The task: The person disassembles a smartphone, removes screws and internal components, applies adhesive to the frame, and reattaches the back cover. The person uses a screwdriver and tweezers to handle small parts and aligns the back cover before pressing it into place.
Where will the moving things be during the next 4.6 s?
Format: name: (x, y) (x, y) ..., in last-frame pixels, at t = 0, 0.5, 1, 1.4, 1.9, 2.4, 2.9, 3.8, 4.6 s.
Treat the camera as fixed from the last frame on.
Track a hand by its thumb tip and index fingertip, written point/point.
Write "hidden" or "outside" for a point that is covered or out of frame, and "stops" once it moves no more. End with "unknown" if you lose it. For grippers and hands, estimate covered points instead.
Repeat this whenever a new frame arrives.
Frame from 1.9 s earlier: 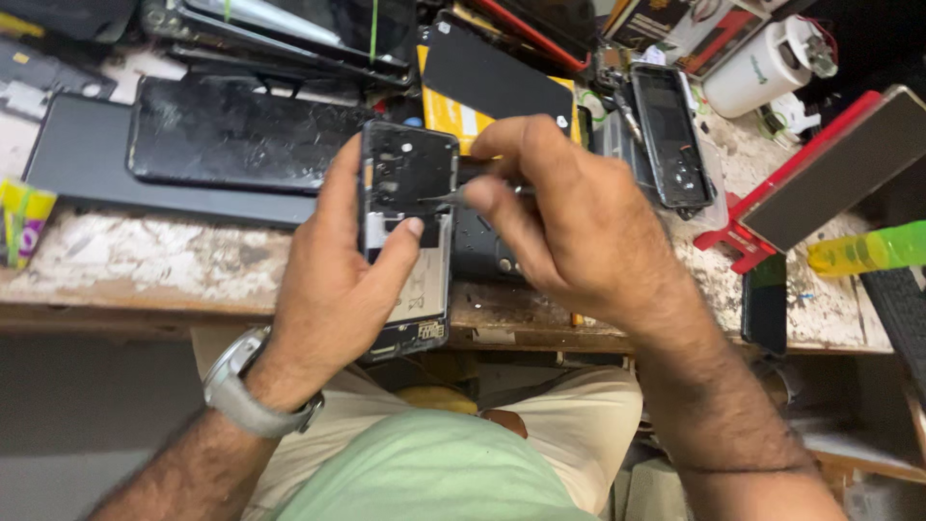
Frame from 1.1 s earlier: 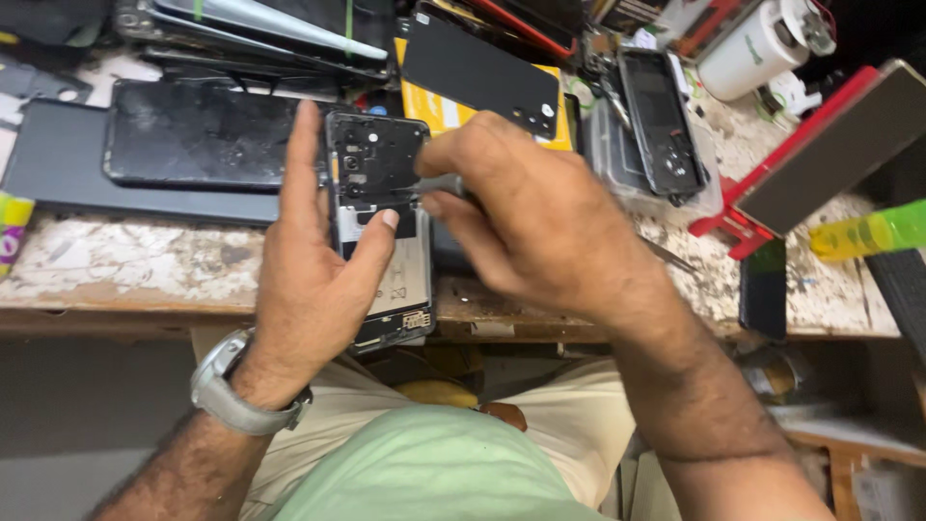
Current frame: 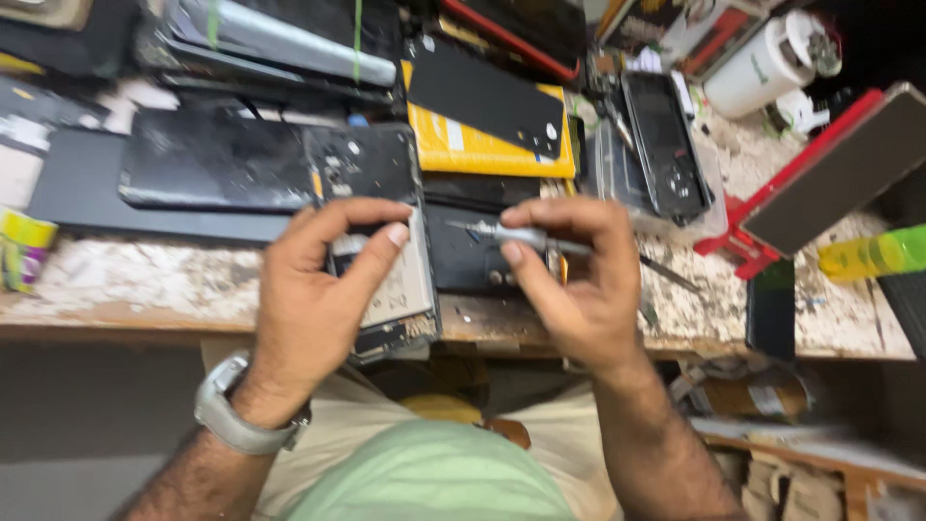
opened smartphone with exposed battery: (373, 240) (384, 243) (385, 242) (390, 247) (399, 254) (406, 256) (408, 257) (407, 257) (400, 253)
silver precision screwdriver: (521, 236) (501, 246) (499, 248) (498, 253) (492, 211) (435, 228) (429, 226) (414, 226) (501, 213)
left hand: (395, 237)/(397, 215) (408, 238)/(410, 222) (407, 235)/(411, 223) (409, 239)/(413, 227) (397, 256)/(319, 111) (409, 261)/(328, 118) (411, 266)/(334, 124) (413, 264)/(341, 118) (404, 227)/(409, 215)
right hand: (510, 245)/(546, 211) (489, 261)/(529, 233) (489, 263)/(525, 240) (487, 267)/(519, 244) (489, 233)/(523, 205) (450, 238)/(489, 175) (446, 245)/(453, 222) (453, 251)/(450, 247) (507, 226)/(546, 199)

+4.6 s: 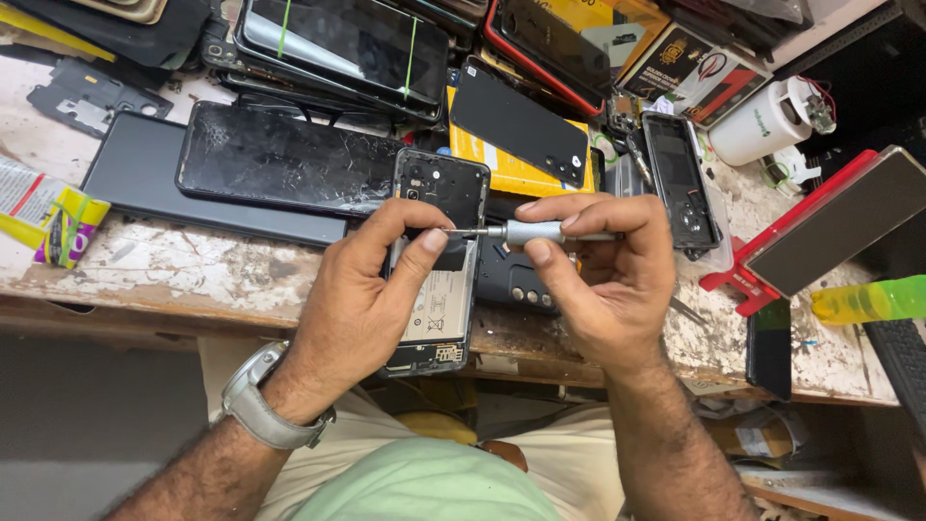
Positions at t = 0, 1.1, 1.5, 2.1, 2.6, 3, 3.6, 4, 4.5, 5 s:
silver precision screwdriver: (534, 232) (493, 236) (480, 233) (443, 230) stops
left hand: (441, 237)/(445, 226) (435, 260)/(398, 129) (437, 265)/(400, 133) (436, 267)/(401, 139) (440, 268)/(402, 136) stops
right hand: (538, 244)/(580, 221) (494, 249)/(532, 235) (483, 245)/(520, 228) (467, 259)/(468, 244) (480, 254)/(469, 239) (481, 253)/(469, 242) (482, 249)/(481, 246) stops

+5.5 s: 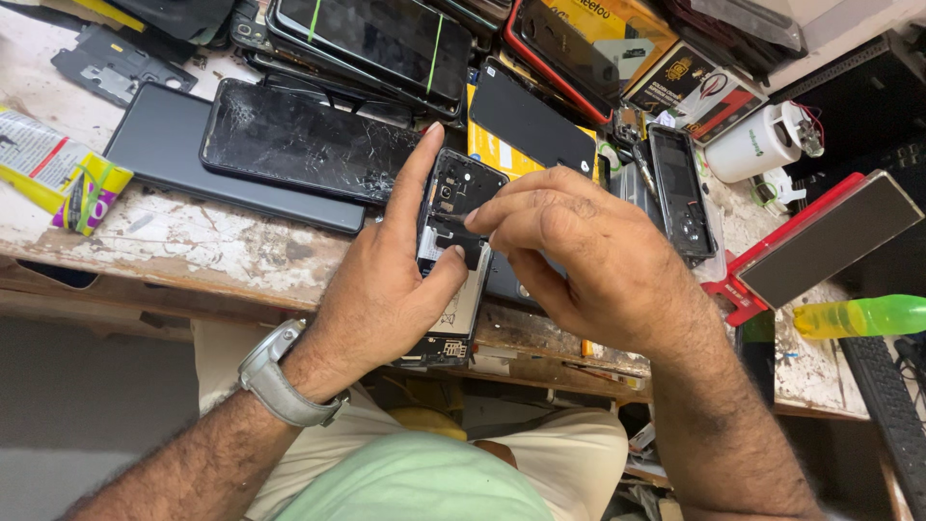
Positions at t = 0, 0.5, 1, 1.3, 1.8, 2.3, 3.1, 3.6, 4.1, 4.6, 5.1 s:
opened smartphone with exposed battery: (453, 258) (453, 258) (452, 257) (451, 259) (451, 258) (452, 260) (446, 261) (419, 237) (408, 233) (420, 240) (430, 242)
silver precision screwdriver: (463, 220) (466, 219) (493, 225) (483, 222) (482, 211) (487, 212) (477, 207) (606, 204) (536, 252) (580, 240) (538, 241)
left hand: (454, 258)/(426, 127) (452, 255)/(423, 126) (455, 254)/(425, 119) (451, 257)/(418, 128) (442, 265)/(412, 143) (456, 253)/(424, 116) (443, 257)/(414, 127) (414, 232)/(367, 105) (407, 221)/(414, 181) (435, 234)/(443, 214) (449, 237)/(457, 221)
right hand: (502, 240)/(505, 238) (504, 241)/(505, 234) (506, 258)/(497, 213) (501, 254)/(510, 215) (487, 213)/(539, 209) (483, 231)/(510, 202) (466, 227)/(520, 211) (582, 207)/(615, 182) (523, 256)/(547, 228) (570, 240)/(613, 223) (535, 243)/(570, 221)

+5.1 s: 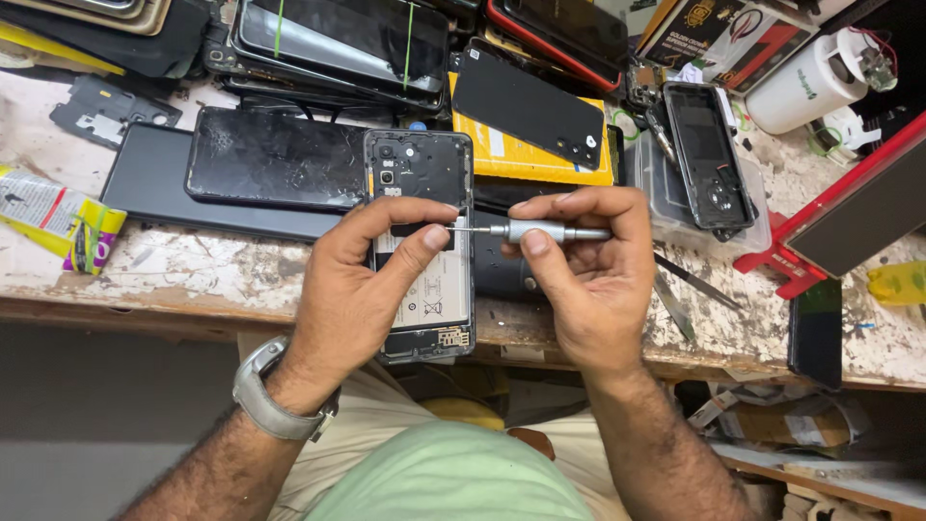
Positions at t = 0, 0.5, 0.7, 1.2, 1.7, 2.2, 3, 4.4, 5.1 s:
opened smartphone with exposed battery: (421, 245) (412, 239) (412, 238) (415, 241) (418, 252) (432, 263) (437, 266) (430, 264) (424, 259)
silver precision screwdriver: (535, 232) (538, 231) (522, 241) (511, 244) (512, 244) (569, 200) (553, 190) (531, 170) (563, 182)
left hand: (439, 238)/(447, 219) (423, 229)/(434, 220) (415, 218)/(437, 220) (415, 220)/(437, 223) (413, 226)/(438, 206) (430, 263)/(401, 139) (435, 269)/(397, 136) (427, 267)/(377, 142) (421, 261)/(372, 131)
right hand: (533, 234)/(568, 207) (531, 239)/(574, 213) (513, 252)/(556, 235) (500, 258)/(539, 231) (503, 260)/(538, 234) (556, 207)/(589, 187) (531, 196)/(555, 163) (546, 179)/(591, 167) (569, 200)/(580, 181)

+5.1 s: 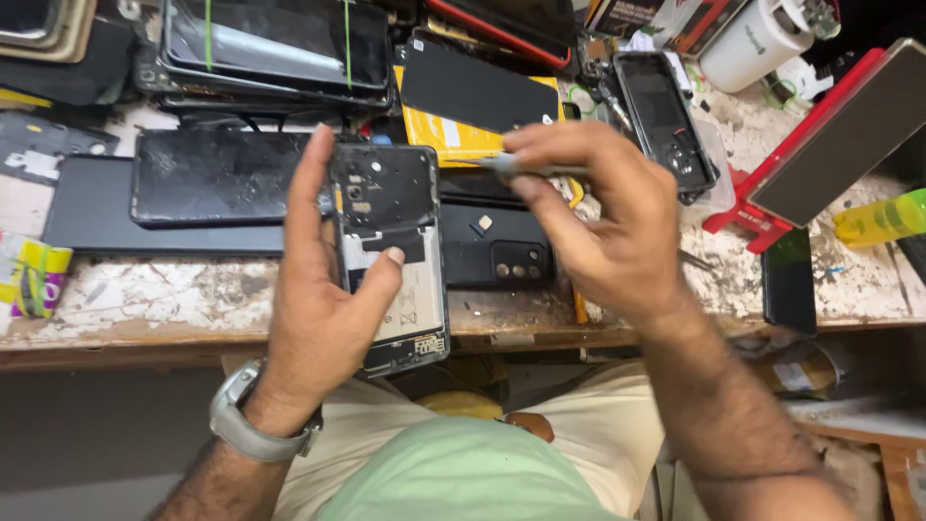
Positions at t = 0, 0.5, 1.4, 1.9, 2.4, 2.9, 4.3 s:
silver precision screwdriver: (518, 165) (534, 255) (519, 233) (515, 238) (527, 241) (522, 239) (529, 202)
left hand: (388, 261)/(318, 136) (383, 251)/(333, 145) (427, 250)/(430, 234) stops
right hand: (527, 183)/(533, 162) (535, 259)/(558, 235) (522, 243)/(554, 223) (515, 250)/(548, 231) (525, 257)/(565, 229) (522, 253)/(559, 227) (528, 214)/(561, 191)

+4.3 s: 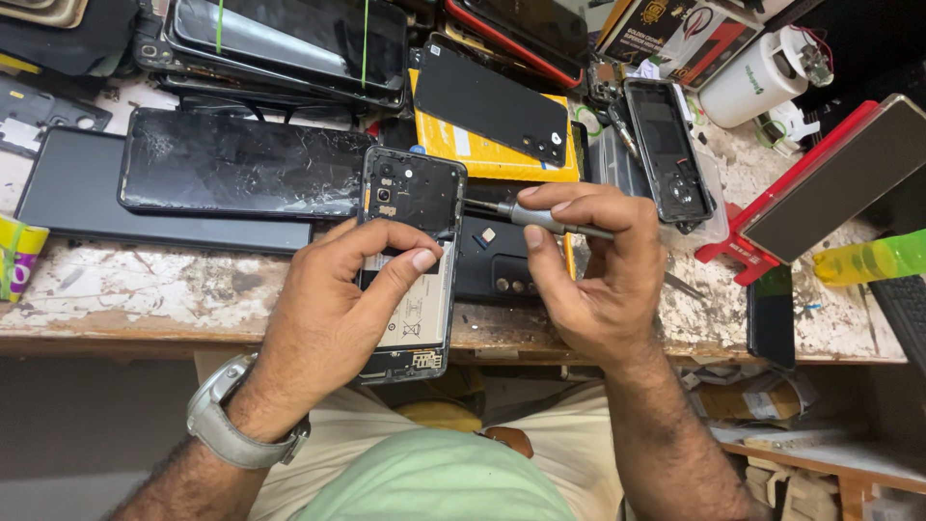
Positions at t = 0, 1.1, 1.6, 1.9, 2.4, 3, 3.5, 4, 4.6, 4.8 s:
silver precision screwdriver: (537, 219) (531, 222) (504, 209) (499, 202) (482, 193) (469, 200) (539, 210) (497, 251) (491, 255) (491, 255)
right hand: (534, 231)/(572, 211) (533, 234)/(564, 217) (500, 227)/(523, 197) (501, 234)/(520, 188) (507, 195)/(564, 181) (493, 226)/(476, 205) (542, 221)/(554, 193) (503, 265)/(518, 241) (499, 271)/(511, 249) (498, 270)/(510, 251)

